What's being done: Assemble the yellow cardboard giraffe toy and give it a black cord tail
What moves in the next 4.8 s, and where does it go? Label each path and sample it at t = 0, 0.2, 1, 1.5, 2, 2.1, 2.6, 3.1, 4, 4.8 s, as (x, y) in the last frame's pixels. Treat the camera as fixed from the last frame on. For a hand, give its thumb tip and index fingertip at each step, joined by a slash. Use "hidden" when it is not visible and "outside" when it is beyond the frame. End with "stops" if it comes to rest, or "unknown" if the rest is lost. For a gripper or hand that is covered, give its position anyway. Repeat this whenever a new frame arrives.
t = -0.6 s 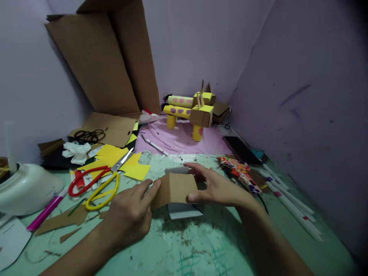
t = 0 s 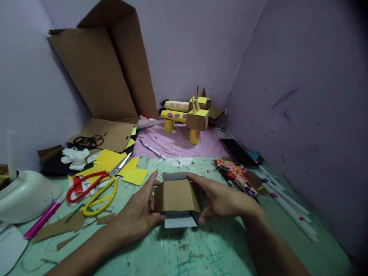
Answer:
small brown cardboard box: (178, 199) (176, 198) (175, 193) (174, 193) (174, 194) (174, 194) (172, 189) (176, 179) (175, 189) (173, 187)
left hand: (163, 214)/(155, 172) (163, 216)/(158, 174) (171, 218)/(162, 171) (173, 214)/(170, 179) (172, 214)/(165, 174) (173, 214)/(168, 176) (171, 208)/(167, 174) (171, 170)/(169, 180) (167, 190)/(165, 169) (171, 201)/(159, 170)
right hand: (199, 225)/(180, 174) (192, 218)/(174, 174) (178, 226)/(179, 168) (173, 219)/(178, 171) (172, 219)/(178, 175) (171, 219)/(178, 177) (170, 209)/(174, 174) (179, 159)/(169, 167) (184, 187)/(177, 171) (170, 205)/(179, 165)

